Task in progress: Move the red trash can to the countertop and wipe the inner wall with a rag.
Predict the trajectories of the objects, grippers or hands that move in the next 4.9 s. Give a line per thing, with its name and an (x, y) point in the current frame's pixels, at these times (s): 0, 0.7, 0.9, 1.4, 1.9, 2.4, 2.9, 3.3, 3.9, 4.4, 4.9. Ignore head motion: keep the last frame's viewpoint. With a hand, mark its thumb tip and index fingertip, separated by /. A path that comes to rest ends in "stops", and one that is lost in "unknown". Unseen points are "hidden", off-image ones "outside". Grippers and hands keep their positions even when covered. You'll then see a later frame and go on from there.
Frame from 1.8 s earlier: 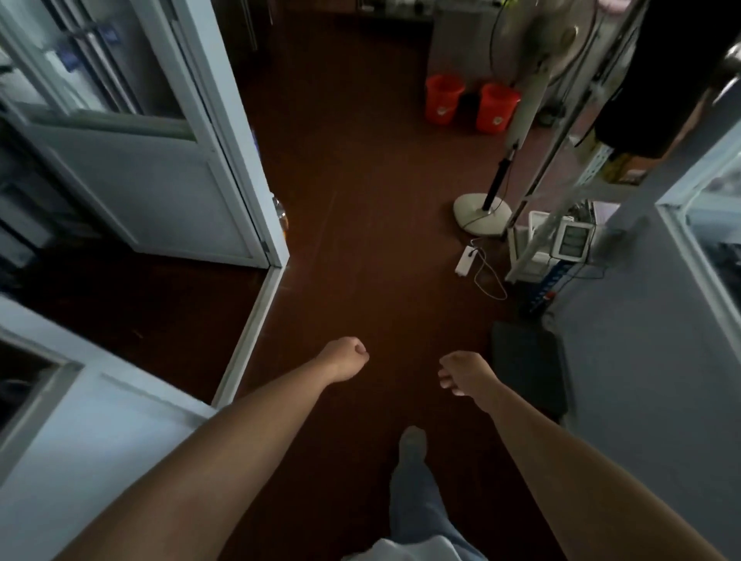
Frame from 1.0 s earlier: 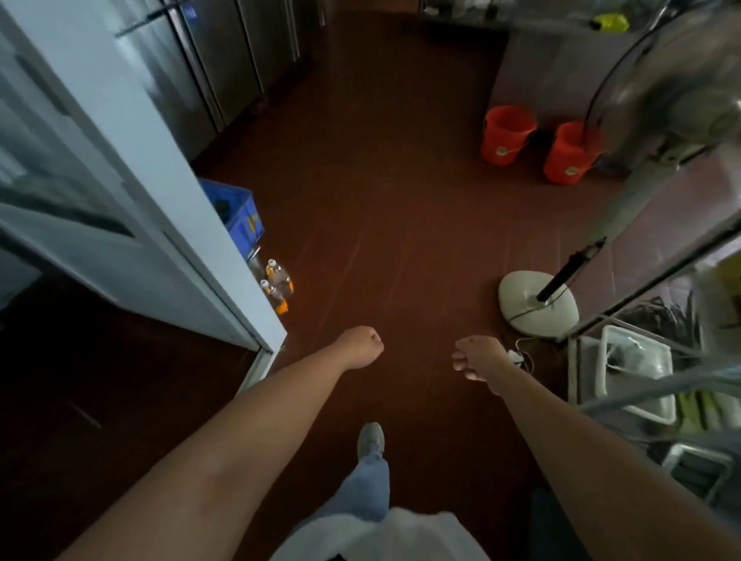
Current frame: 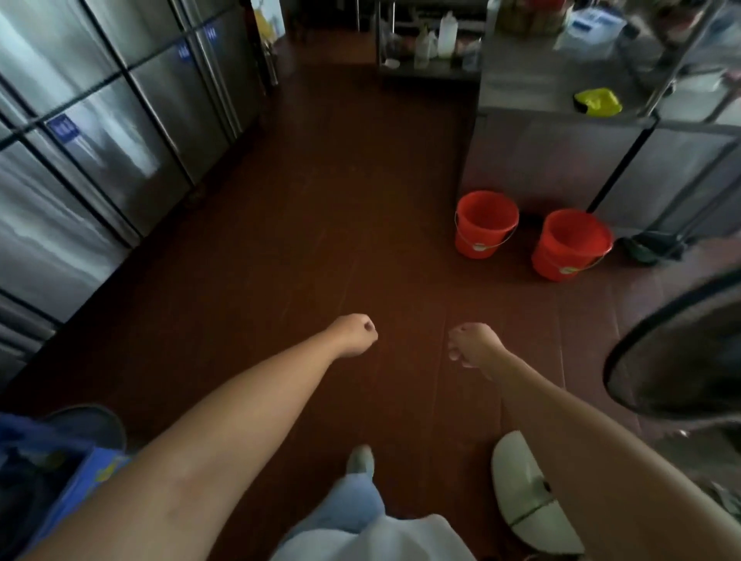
red plastic bucket: (485, 223) (485, 223) (485, 223) (485, 223) (485, 223) (485, 223) (485, 223) (484, 222) (489, 207) (508, 155) (521, 113)
left hand: (375, 333)/(373, 336) (454, 164)/(452, 168) (472, 144)/(469, 148) (487, 114)/(485, 119) (488, 120)/(488, 125) (471, 154)/(473, 166) (459, 182)/(461, 194) (459, 186)/(461, 198) (460, 172)/(464, 184) (475, 116)/(479, 133) (481, 71)/(486, 91)
right hand: (452, 337)/(448, 339) (515, 181)/(513, 186) (527, 162)/(525, 167) unknown

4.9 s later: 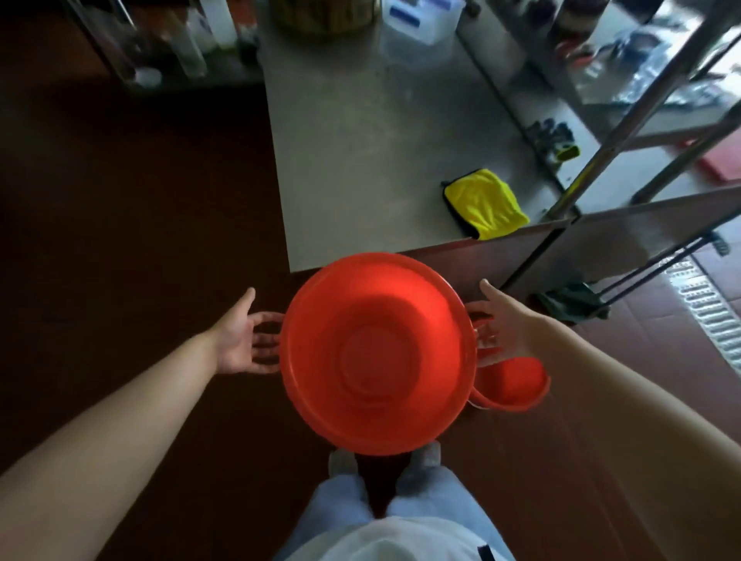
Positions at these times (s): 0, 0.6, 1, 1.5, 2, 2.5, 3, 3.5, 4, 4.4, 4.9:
red plastic bucket: (379, 353) (403, 249) (396, 176) (360, 132) (360, 130) (366, 130) stops
yellow rag with black trim: (484, 204) (484, 204) (484, 204) (484, 204) (484, 204) (484, 204) (484, 204) (484, 204) (484, 204) (482, 204) (542, 135)
left hand: (254, 288)/(288, 320) (228, 162)/(265, 214) (236, 72)/(272, 134) (246, 47)/(270, 97) (269, 64)/(275, 100) outside/(384, 32) (532, 12)/(526, 46) (490, 145)/(494, 168) (474, 191)/(476, 212) (480, 194)/(478, 213) (537, 93)/(531, 93)
right hand: (481, 281)/(461, 312) (506, 186)/(509, 202) (483, 106)/(485, 130) (435, 75)/(440, 114) (438, 73)/(436, 102) (522, 2)/(512, 36) (601, 19)/(590, 45) (537, 154)/(538, 164) (516, 212)/(518, 218) (515, 214)/(515, 215) (553, 93)/(553, 98)

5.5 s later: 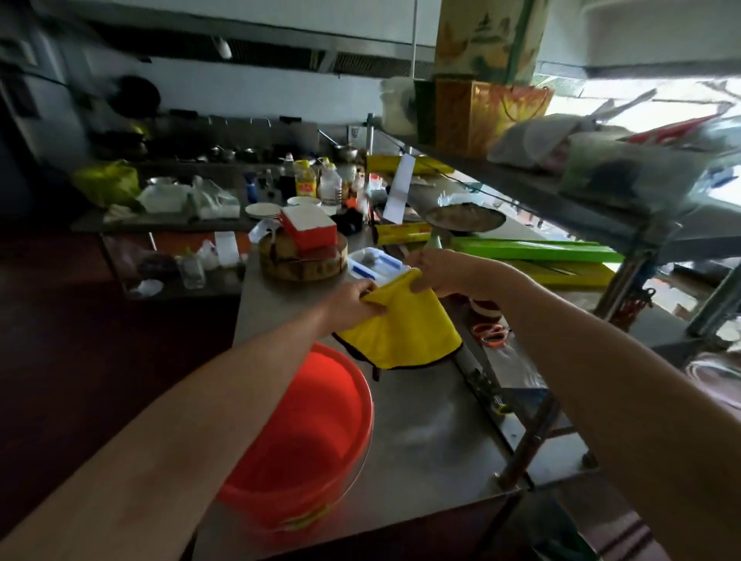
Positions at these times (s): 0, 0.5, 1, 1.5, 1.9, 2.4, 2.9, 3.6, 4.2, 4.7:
red plastic bucket: (299, 440) (299, 440) (281, 433) (297, 454) (314, 477) (311, 508) (313, 523) (324, 512) (319, 507) (313, 541)
yellow rag with black trim: (402, 325) (303, 364) (313, 432) (321, 525) (332, 549) outside (285, 559) (283, 558) (345, 534) (342, 559)
left hand: (386, 310)/(380, 303) (275, 358)/(276, 344) (239, 514)/(246, 496) outside/(232, 549) outside outside outside outside outside outside
right hand: (411, 291)/(401, 271) (309, 350)/(313, 340) (322, 418)/(328, 413) (343, 521)/(339, 518) (354, 558)/(316, 547) outside/(285, 548) outside/(261, 551) outside/(260, 549) outside/(332, 549) outside

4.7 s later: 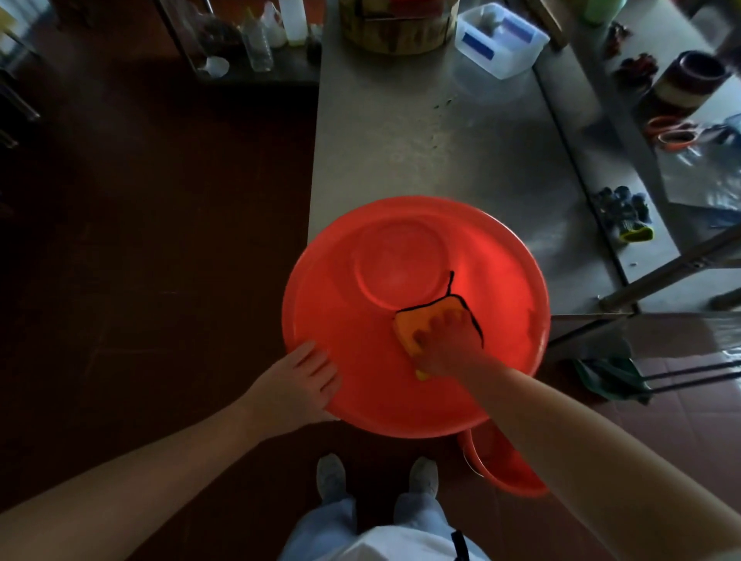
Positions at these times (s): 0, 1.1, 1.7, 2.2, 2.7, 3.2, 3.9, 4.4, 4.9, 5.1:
red plastic bucket: (416, 313) (439, 266) (408, 277) (423, 283) (407, 261) (427, 274) (440, 259) (433, 264) (421, 255) (422, 261)
yellow rag with black trim: (437, 332) (433, 313) (413, 310) (406, 309) (433, 295) (443, 315) (427, 335) (407, 307) (407, 305) (416, 330)
left hand: (342, 411)/(331, 371) (364, 325)/(355, 335) (340, 374)/(326, 332) (355, 368)/(338, 336) (377, 386)/(350, 355) (377, 386)/(345, 343) (366, 359)/(343, 303) (361, 360)/(341, 309) (364, 361)/(339, 317) (360, 365)/(337, 319)
right hand: (414, 361)/(421, 339) (406, 338)/(432, 318) (394, 335)/(406, 322) (385, 328)/(394, 314) (413, 317)/(424, 310) (427, 344)/(431, 331) (430, 383)/(416, 334) (382, 319)/(394, 305) (384, 319)/(387, 308) (387, 353)/(392, 333)

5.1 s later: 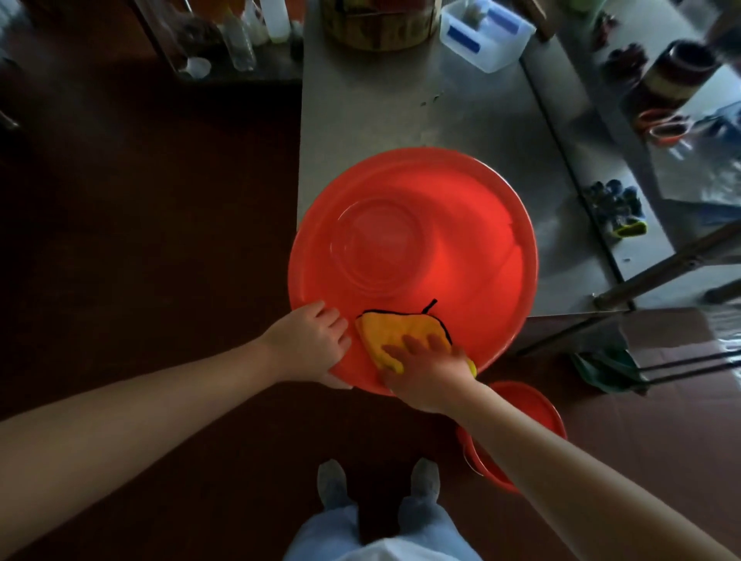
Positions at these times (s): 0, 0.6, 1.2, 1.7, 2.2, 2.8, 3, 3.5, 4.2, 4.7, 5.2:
red plastic bucket: (412, 272) (411, 273) (417, 277) (414, 265) (426, 257) (416, 257) (421, 262) (413, 273) (402, 275) (422, 287) (417, 265)
yellow rag with black trim: (409, 342) (391, 301) (410, 335) (435, 336) (411, 333) (430, 327) (420, 324) (423, 283) (412, 295) (397, 309) (453, 289)
left hand: (352, 383)/(327, 335) (354, 384)/(329, 342) (352, 391)/(331, 343) (319, 353)/(324, 295) (370, 374)/(363, 344) (359, 365)/(348, 328) (359, 361)/(348, 327) (336, 377)/(335, 348) (333, 372)/(329, 338) (330, 369)/(330, 338) (364, 381)/(351, 343)
right hand: (380, 369)/(384, 346) (367, 316)/(373, 304) (390, 360)/(390, 338) (446, 384)/(422, 342) (411, 386)/(398, 340) (434, 376)/(416, 331) (385, 344)/(405, 321) (407, 310)/(410, 296) (397, 319)/(399, 303) (373, 333)/(381, 316) (434, 322)/(439, 300)

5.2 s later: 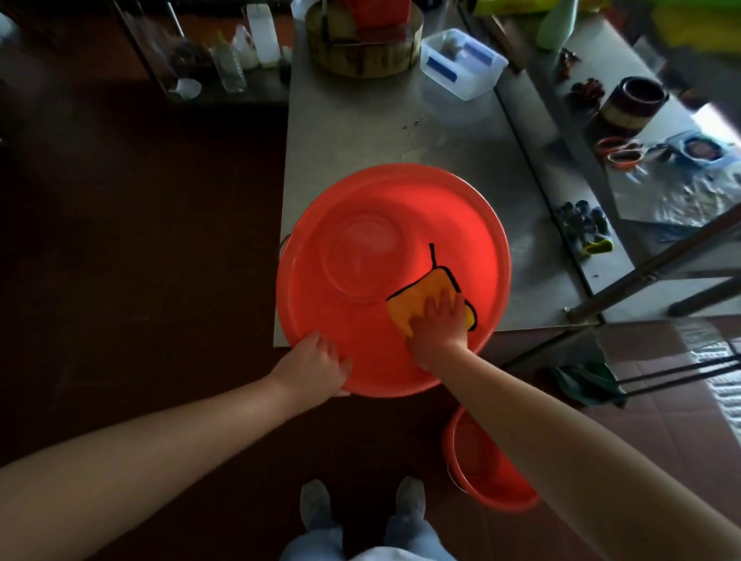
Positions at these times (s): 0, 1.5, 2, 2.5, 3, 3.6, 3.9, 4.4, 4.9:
red plastic bucket: (394, 280) (400, 291) (391, 286) (387, 290) (401, 285) (397, 279) (395, 282) (377, 268) (381, 248)
yellow rag with black trim: (430, 303) (389, 314) (389, 323) (391, 355) (392, 310) (393, 323) (393, 348) (394, 329) (385, 320)
left hand: (341, 394)/(329, 356) (326, 390)/(317, 374) (332, 387)/(326, 356) (318, 391)/(314, 353) (330, 385)/(328, 348) (329, 378)/(316, 347) (296, 332)/(290, 325) (263, 294)/(274, 285) (321, 334)/(326, 325)
right hand: (411, 336)/(417, 315) (372, 337)/(379, 322) (374, 350)/(376, 333) (367, 385)/(374, 359) (377, 335)/(381, 320) (382, 348)/(382, 335) (380, 388)/(385, 353) (408, 374)/(390, 336) (385, 363)/(377, 322)

